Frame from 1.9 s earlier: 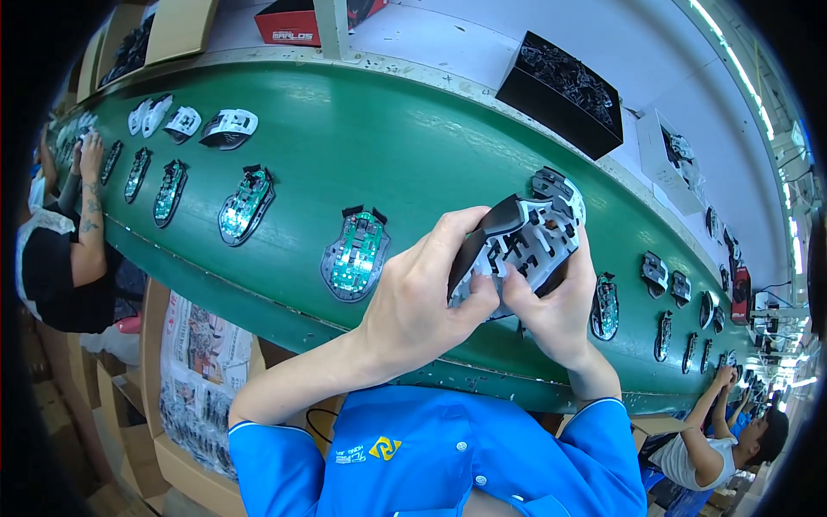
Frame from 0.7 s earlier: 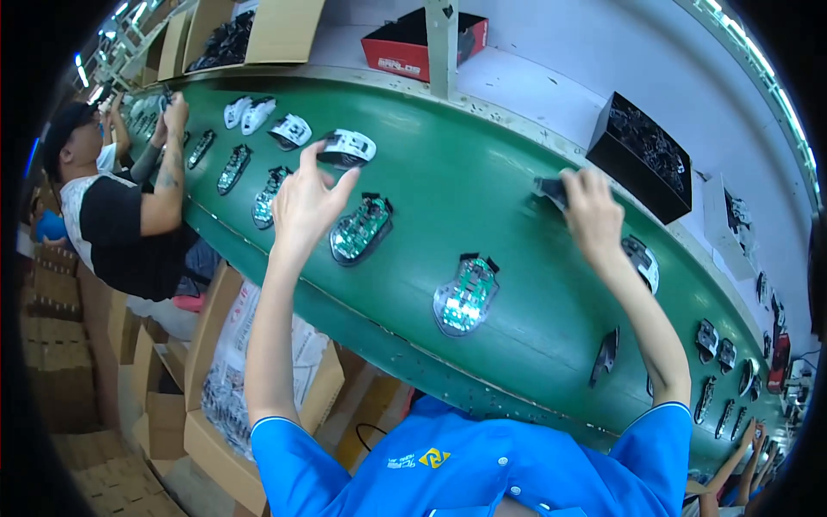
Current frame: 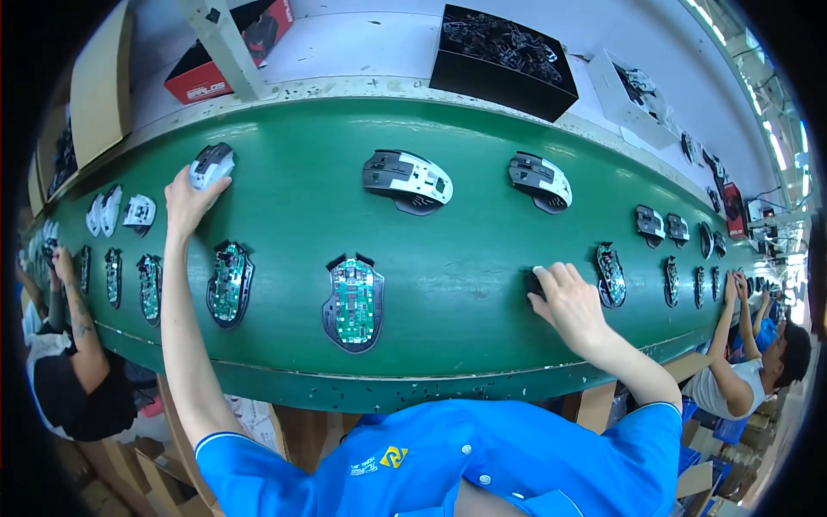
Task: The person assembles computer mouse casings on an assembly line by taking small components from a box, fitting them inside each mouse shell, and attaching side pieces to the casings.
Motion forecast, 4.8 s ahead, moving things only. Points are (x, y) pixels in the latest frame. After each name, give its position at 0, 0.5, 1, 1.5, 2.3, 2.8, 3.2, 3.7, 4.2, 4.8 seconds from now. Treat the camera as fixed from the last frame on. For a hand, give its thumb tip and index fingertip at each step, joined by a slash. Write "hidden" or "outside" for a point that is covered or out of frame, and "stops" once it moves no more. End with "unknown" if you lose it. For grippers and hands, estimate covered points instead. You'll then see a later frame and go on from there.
grey and white mouse shell: (212, 165) (444, 255) (477, 287) (474, 296) (479, 304) (502, 319) (477, 325) (473, 341) (369, 283) (299, 253)
curved black side piece: (534, 284) (541, 290) (529, 348) (506, 349) (518, 348) (536, 370) (507, 373) (511, 387) (378, 319) (291, 270)
left hand: (220, 179)/(189, 158) (462, 276)/(438, 235) (487, 382)/(427, 215) (474, 379)/(419, 222) (464, 377)/(432, 255) (485, 386)/(473, 275) (466, 387)/(446, 285) (479, 394)/(457, 289) (351, 313)/(363, 255) (251, 270)/(316, 256)
right hand: (535, 298)/(539, 273) (579, 268)/(572, 244) (554, 319)/(558, 292) (535, 317)/(544, 285) (526, 327)/(550, 281) (568, 354)/(493, 222) (549, 357)/(478, 234) (518, 405)/(477, 254) (532, 194)/(517, 136) (521, 64)/(521, 62)

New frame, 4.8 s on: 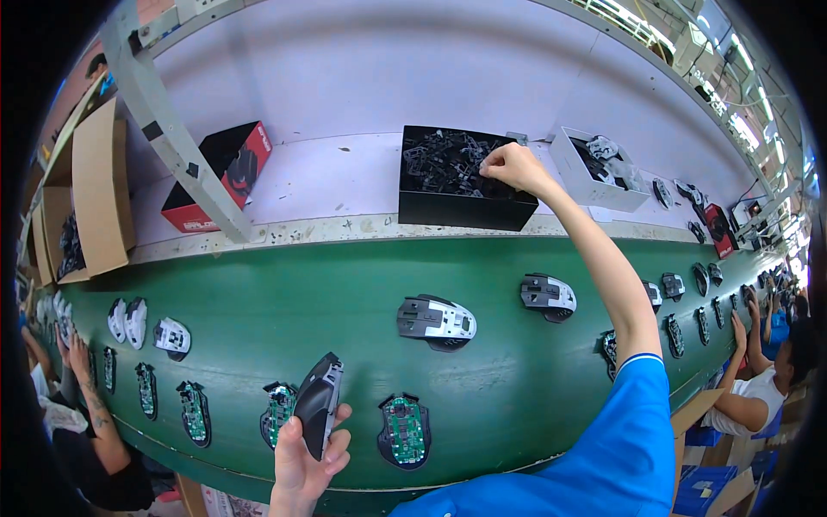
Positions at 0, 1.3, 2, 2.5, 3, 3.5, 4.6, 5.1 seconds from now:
grey and white mouse shell: (319, 403) (341, 400) (373, 403) (456, 438) (468, 438) (470, 425) (443, 374) (476, 358)
small black plastic component: hidden hidden (472, 180) (440, 496) (447, 501) (436, 472) (409, 424) (425, 426)
left hand: (283, 417)/(332, 398) (293, 426)/(341, 405) (300, 430)/(366, 402) (425, 470)/(455, 460) (439, 491)/(458, 446) (438, 483)/(436, 433) (396, 424)/(380, 405) (416, 465)/(392, 409)
right hand: (486, 178)/(486, 173) (477, 159)/(492, 154) (479, 188)/(474, 182) (497, 483)/(468, 488) (501, 497)/(493, 492) (456, 473)/(423, 417) (425, 438)/(433, 362) (440, 439)/(444, 354)

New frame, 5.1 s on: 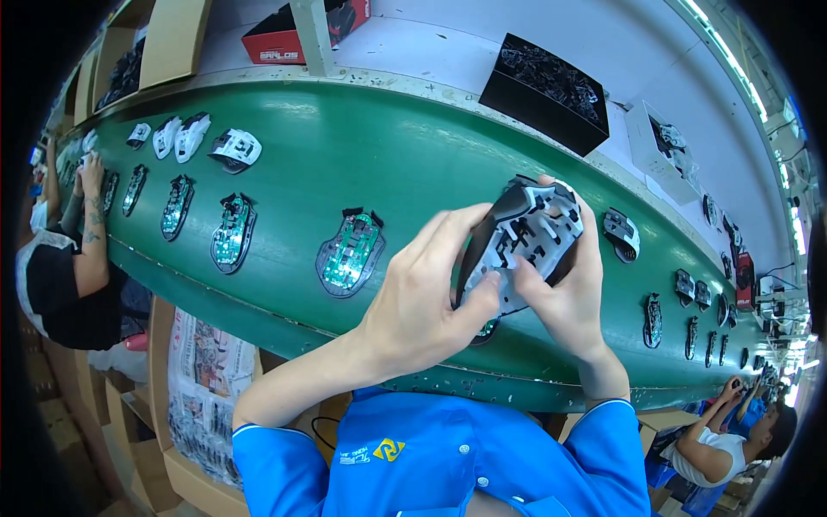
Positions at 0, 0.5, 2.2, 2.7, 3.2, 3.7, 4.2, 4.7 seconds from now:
grey and white mouse shell: (519, 246) (520, 248) (645, 251) stops
right hand: (512, 264)/(547, 180) (501, 273)/(538, 197) (677, 462)/(679, 461) (594, 448)/(596, 453) (606, 436)/(614, 442) (600, 437)/(609, 440) (615, 431)/(620, 425) (617, 451)/(619, 437)

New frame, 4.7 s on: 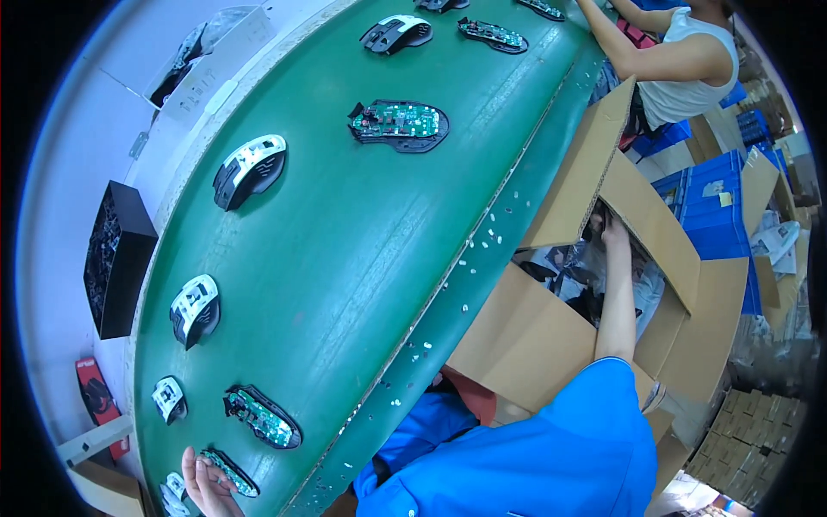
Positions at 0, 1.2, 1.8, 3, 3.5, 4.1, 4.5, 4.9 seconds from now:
grey and white mouse shell: (195, 310) (195, 310) (195, 310) (195, 310) (180, 444) (173, 419) (171, 392) (263, 377)
bunch of curved black side pieces: (596, 225) (192, 469) outside (223, 510) (229, 504) stops
curved black side piece: hidden hidden hidden hidden (186, 513) (170, 451) (174, 474) (190, 510)
left hand: (197, 464)/(190, 448) outside outside outside (169, 465)/(176, 474) (183, 450)/(149, 443) (149, 456)/(154, 443) outside/(184, 481)
right hand: (618, 201)/(599, 193) (214, 497)/(205, 496) outside (215, 516)/(204, 506) (181, 502)/(175, 498) (154, 445)/(174, 450) (156, 464)/(159, 455) (180, 502)/(169, 494)

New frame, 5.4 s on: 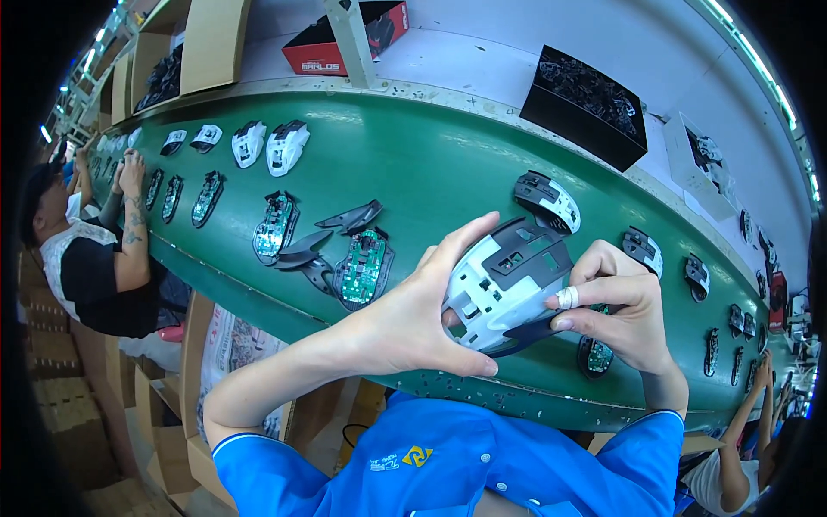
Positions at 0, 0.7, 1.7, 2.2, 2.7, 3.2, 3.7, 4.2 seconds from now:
grey and white mouse shell: (507, 284) (516, 292) (527, 296) (526, 295) (550, 304) (531, 297) (526, 304) (517, 300)
curved black side piece: (530, 332) (533, 340) (544, 343) (542, 334) (571, 349) (552, 337) (546, 339) (536, 336)
left hand: (490, 368)/(488, 219) (490, 371)/(499, 243) (495, 370)/(508, 237) (498, 363)/(508, 241) (517, 366)/(529, 257) (511, 362)/(510, 255) (508, 367)/(508, 256) (487, 361)/(499, 251)
right hand: (553, 333)/(548, 300) (561, 333)/(572, 286) (573, 331)/(584, 292) (568, 325)/(576, 269) (584, 364)/(549, 237) (581, 337)/(525, 226) (575, 339)/(523, 223) (561, 347)/(535, 222)

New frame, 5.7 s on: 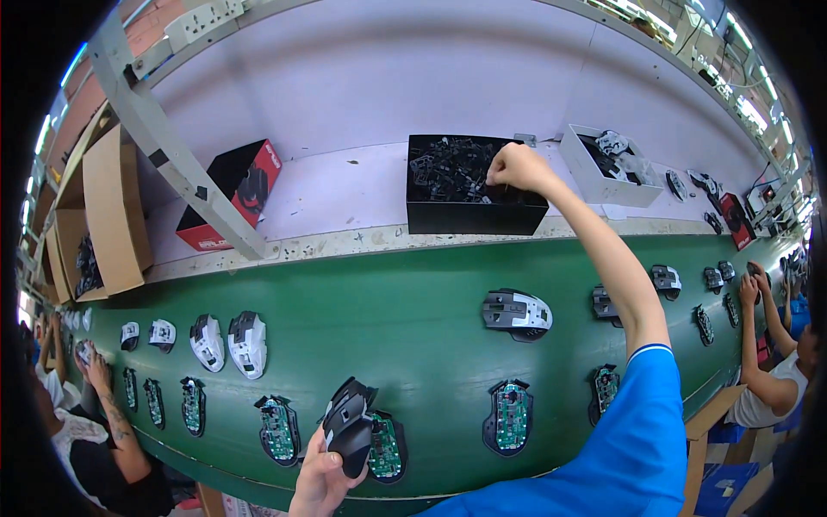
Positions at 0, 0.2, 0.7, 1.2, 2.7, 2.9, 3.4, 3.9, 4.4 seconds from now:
grey and white mouse shell: (348, 424) (334, 426) (330, 428) (393, 417) (449, 467) (443, 466) (436, 450) (449, 449) (451, 451)
curved black side piece: (349, 442) (333, 443) (320, 435) (368, 411) (413, 455) (406, 454) (395, 442) (414, 451) (416, 453)
small black plastic component: hidden hidden (479, 174) (431, 405) (444, 457) (438, 456) (428, 440) (437, 446) (438, 453)
left hand: (326, 457)/(347, 416) (312, 454)/(335, 415) (293, 449)/(346, 416) (349, 412)/(410, 400) (438, 465)/(442, 438) (431, 461)/(430, 433) (419, 451)/(409, 427) (433, 475)/(404, 427) (429, 472)/(404, 439)
right hand: (492, 184)/(494, 177) (476, 181)/(483, 168) (480, 175)/(482, 171) (429, 403)/(437, 382) (468, 464)/(430, 423) (465, 472)/(419, 415) (450, 451)/(455, 389) (453, 452)/(458, 389) (448, 457)/(454, 403)

